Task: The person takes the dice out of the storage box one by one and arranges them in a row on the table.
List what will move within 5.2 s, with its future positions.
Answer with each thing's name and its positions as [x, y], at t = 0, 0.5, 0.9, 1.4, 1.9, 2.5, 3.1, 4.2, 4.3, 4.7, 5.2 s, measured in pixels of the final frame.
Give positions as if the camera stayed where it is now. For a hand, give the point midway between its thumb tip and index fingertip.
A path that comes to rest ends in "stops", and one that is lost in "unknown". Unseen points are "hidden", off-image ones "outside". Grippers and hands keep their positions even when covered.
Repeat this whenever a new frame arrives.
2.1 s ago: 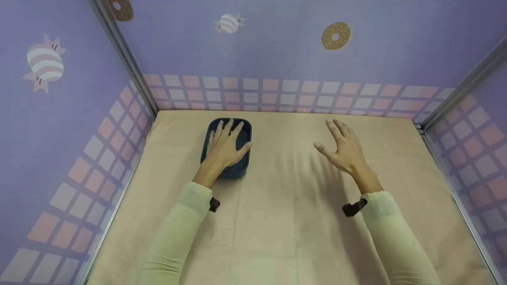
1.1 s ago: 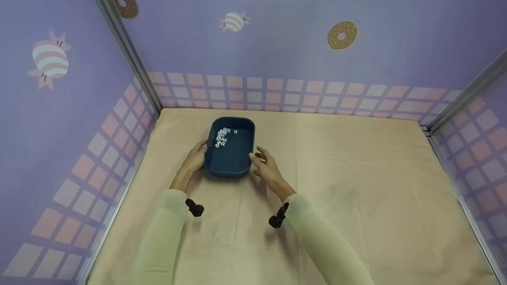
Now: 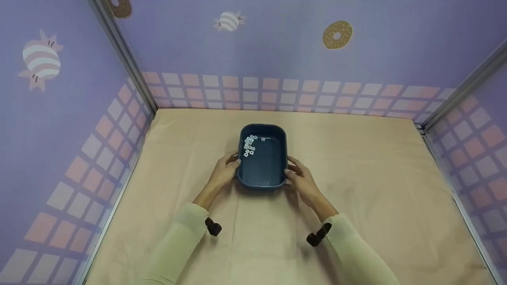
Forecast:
dark blue storage box: [262, 157] [269, 166] stops
left hand: [236, 151] [243, 161] [243, 162] [243, 162] [243, 162] [242, 145] [247, 143] stops
right hand: [283, 160] [290, 170] [290, 170] [291, 170] [291, 170] [292, 157] [255, 154] [249, 164] stops

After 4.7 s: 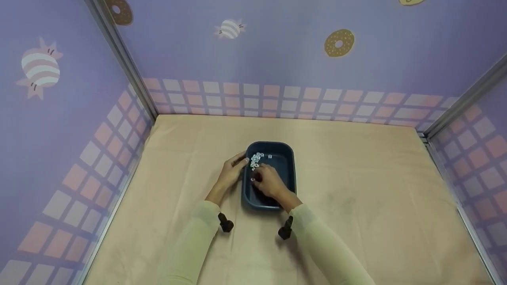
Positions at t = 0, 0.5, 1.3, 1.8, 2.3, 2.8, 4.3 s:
small white die: [253, 180] [253, 177] [295, 167] [301, 182] stops
right hand: [250, 175] [250, 174] [291, 163] [298, 179] [295, 182] [295, 182] [253, 159]

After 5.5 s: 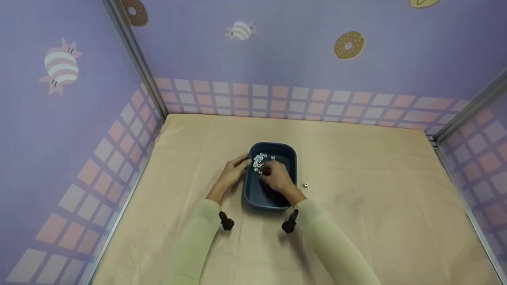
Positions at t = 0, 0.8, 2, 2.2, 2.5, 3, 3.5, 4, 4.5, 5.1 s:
small white die: [261, 172] [264, 166] [310, 185] stops
right hand: [258, 170] [263, 164] [307, 183] [305, 183] [303, 182] [305, 182] [307, 175] [284, 161] [257, 156] [253, 166]

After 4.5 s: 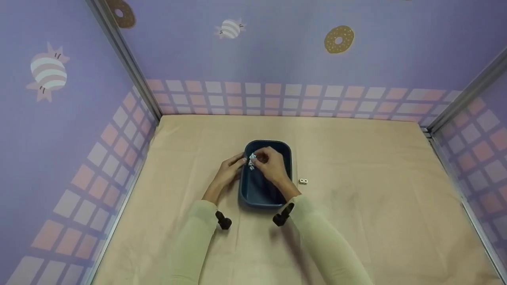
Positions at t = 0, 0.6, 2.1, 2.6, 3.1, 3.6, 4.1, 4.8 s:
small white die: hidden hidden [252, 172] [257, 170] [302, 169] [309, 181] stops
right hand: [252, 155] [248, 164] [249, 169] [254, 168] [299, 166] [307, 179] [304, 180] [304, 171]

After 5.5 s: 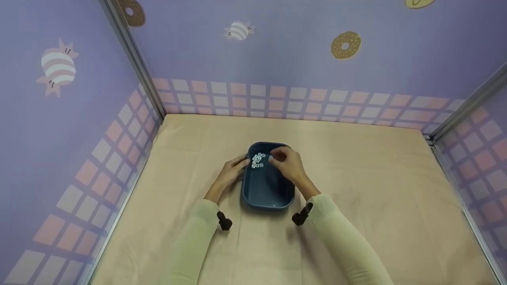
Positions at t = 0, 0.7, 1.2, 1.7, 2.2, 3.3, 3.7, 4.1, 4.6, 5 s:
small white die: hidden [261, 166] [262, 172] [275, 169] [314, 175] [315, 186] stops
right hand: [268, 154] [257, 163] [260, 168] [273, 167] [310, 173] [310, 184] [309, 184] [309, 183] [287, 161] [261, 156]

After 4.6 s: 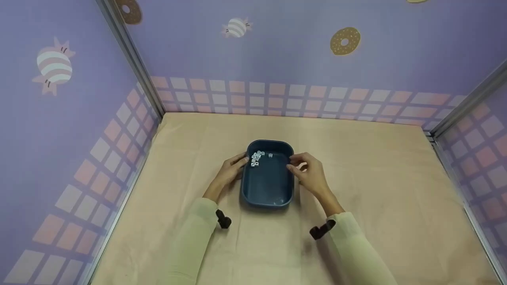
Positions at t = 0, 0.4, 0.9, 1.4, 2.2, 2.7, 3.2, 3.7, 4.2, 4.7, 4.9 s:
small white die: hidden hidden hidden hidden [256, 171] [269, 165] [317, 173] [319, 183] stops
right hand: [287, 159] [260, 154] [251, 160] [251, 163] [254, 167] [267, 163] [313, 170] [316, 182] stops

